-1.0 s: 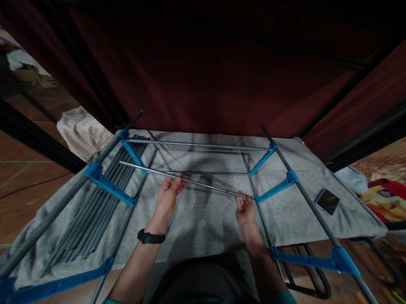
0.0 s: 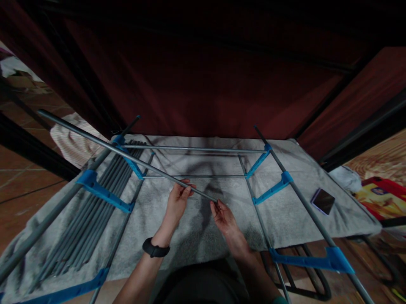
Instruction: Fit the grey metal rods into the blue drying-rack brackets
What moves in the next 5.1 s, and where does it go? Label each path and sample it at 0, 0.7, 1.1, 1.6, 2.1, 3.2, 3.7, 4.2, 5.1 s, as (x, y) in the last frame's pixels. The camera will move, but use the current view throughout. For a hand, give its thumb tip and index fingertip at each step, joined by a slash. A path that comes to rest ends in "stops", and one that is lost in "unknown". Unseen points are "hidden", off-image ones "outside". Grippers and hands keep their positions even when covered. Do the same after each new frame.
grey metal rod: (147, 166) (147, 127) (192, 109) (209, 158) (199, 188) (194, 198) (191, 196) (192, 191) (196, 192)
left hand: (192, 187)/(189, 183) (197, 193)/(196, 185) (187, 191)/(186, 185) (178, 196)/(175, 193) (176, 204)/(174, 200) (172, 204)/(176, 200) (167, 201)/(171, 198) (157, 194)/(148, 184) (161, 193)/(158, 195)
right hand: (220, 203)/(220, 204) (206, 206)/(205, 208) (215, 201)/(214, 202) (224, 197)/(223, 197) (228, 195)/(228, 195) (241, 189)/(242, 191) (242, 189)/(243, 192) (242, 191)/(243, 192) (241, 192)/(244, 194)

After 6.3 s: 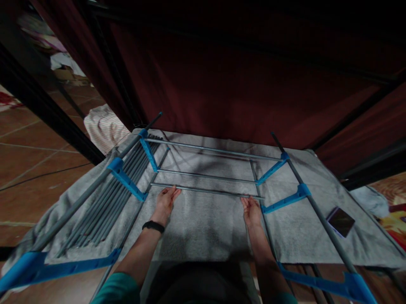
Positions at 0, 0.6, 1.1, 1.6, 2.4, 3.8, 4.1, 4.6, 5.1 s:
grey metal rod: (205, 191) (205, 190) (206, 190) (207, 190) (208, 191) (200, 188) (198, 187) (204, 183) (207, 183)
left hand: (177, 188)/(172, 190) (177, 189)/(173, 190) (178, 188)/(173, 189) (178, 188)/(173, 189) (179, 188)/(173, 189) (173, 188)/(173, 186) (179, 188)/(179, 185) (171, 179)/(173, 178) (170, 180)/(172, 179)
right hand: (249, 197)/(252, 201) (250, 197)/(252, 200) (250, 197)/(251, 200) (250, 196)/(252, 200) (251, 196)/(252, 200) (245, 191)/(247, 194) (241, 188)/(244, 190) (252, 187)/(254, 189) (252, 187)/(253, 188)

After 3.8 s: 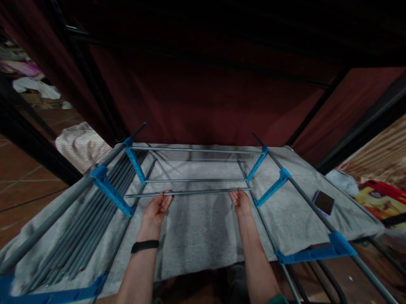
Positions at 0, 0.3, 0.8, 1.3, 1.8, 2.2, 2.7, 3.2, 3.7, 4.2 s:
grey metal rod: (192, 193) (190, 191) (195, 186) (198, 186) (197, 187) (202, 186) (203, 185) (196, 186) stops
left hand: (163, 197)/(162, 195) (169, 196)/(169, 193) (160, 188)/(162, 186) (160, 189)/(162, 187) (181, 189)/(181, 187) (158, 187)/(161, 184) (167, 184)/(168, 184) (182, 187)/(180, 186) stops
right hand: (236, 188)/(238, 191) (232, 185)/(235, 187) (242, 184)/(244, 185) (242, 184)/(243, 184) (235, 184)/(236, 184) (241, 186)/(241, 184) (238, 186)/(238, 185) (229, 185)/(230, 185) (234, 184)/(234, 183) (240, 186)/(241, 184)

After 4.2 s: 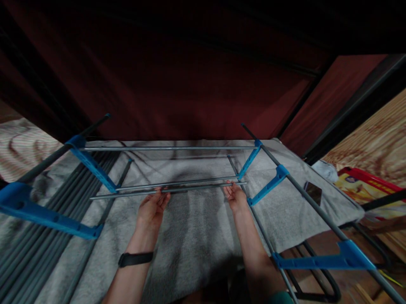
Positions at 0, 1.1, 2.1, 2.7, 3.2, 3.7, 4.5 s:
grey metal rod: (179, 190) (155, 176) (131, 156) (211, 124) (186, 179) (177, 195) (175, 197)
left hand: (162, 194)/(160, 190) (177, 182)/(173, 178) (182, 182)/(176, 172) (175, 186)/(175, 178) (172, 193)/(173, 187) (170, 200)/(174, 196) (158, 203)/(165, 199)
right hand: (232, 184)/(233, 183) (230, 191)/(231, 187) (205, 196)/(203, 195) (209, 189)/(210, 187) (216, 185)/(217, 182) (222, 184)/(225, 182) (233, 181)/(235, 182)

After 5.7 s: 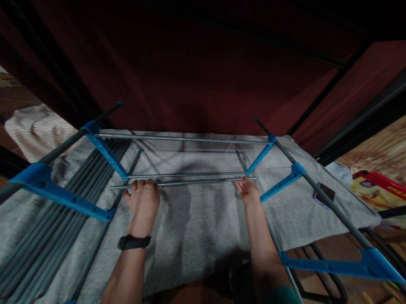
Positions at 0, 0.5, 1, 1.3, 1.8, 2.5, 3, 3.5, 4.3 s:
left hand: (159, 187)/(156, 186) (161, 185)/(153, 176) (143, 181)/(134, 178) (145, 179)/(142, 181) (157, 182)/(156, 180) (156, 182)/(157, 181) (156, 182)/(158, 181) (162, 184)/(163, 180) (162, 184)/(161, 179)
right hand: (244, 178)/(245, 178) (240, 179)/(240, 178) (241, 180)/(242, 178) (240, 178)/(241, 178) (233, 179)/(236, 178) (234, 177)/(237, 177) (235, 177)/(237, 178) (225, 178)/(228, 179) (218, 173)/(219, 172)

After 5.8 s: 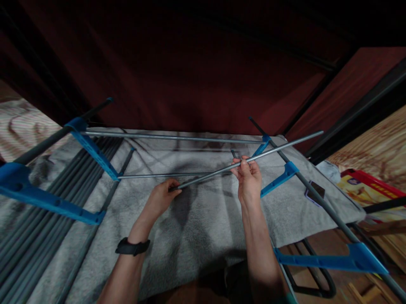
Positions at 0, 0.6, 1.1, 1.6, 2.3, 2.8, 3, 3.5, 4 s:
grey metal rod: (238, 165) (247, 153) (255, 155) (258, 153) (256, 141) (249, 138) (246, 139) (247, 149) (245, 155)
left hand: (181, 193)/(180, 187) (186, 190)/(186, 189) (181, 193)/(183, 195) (182, 196)/(184, 198) (185, 196)/(186, 199) (195, 192)/(197, 187) (196, 189)/(199, 186) (192, 190)/(194, 188) (193, 190)/(194, 186)
right hand: (243, 160)/(243, 159) (218, 168)/(221, 163) (233, 162)/(237, 160) (234, 162)/(238, 160) (209, 172)/(212, 166) (203, 175)/(206, 169) (202, 175)/(205, 169) (213, 170)/(215, 166) (223, 166)/(223, 163)

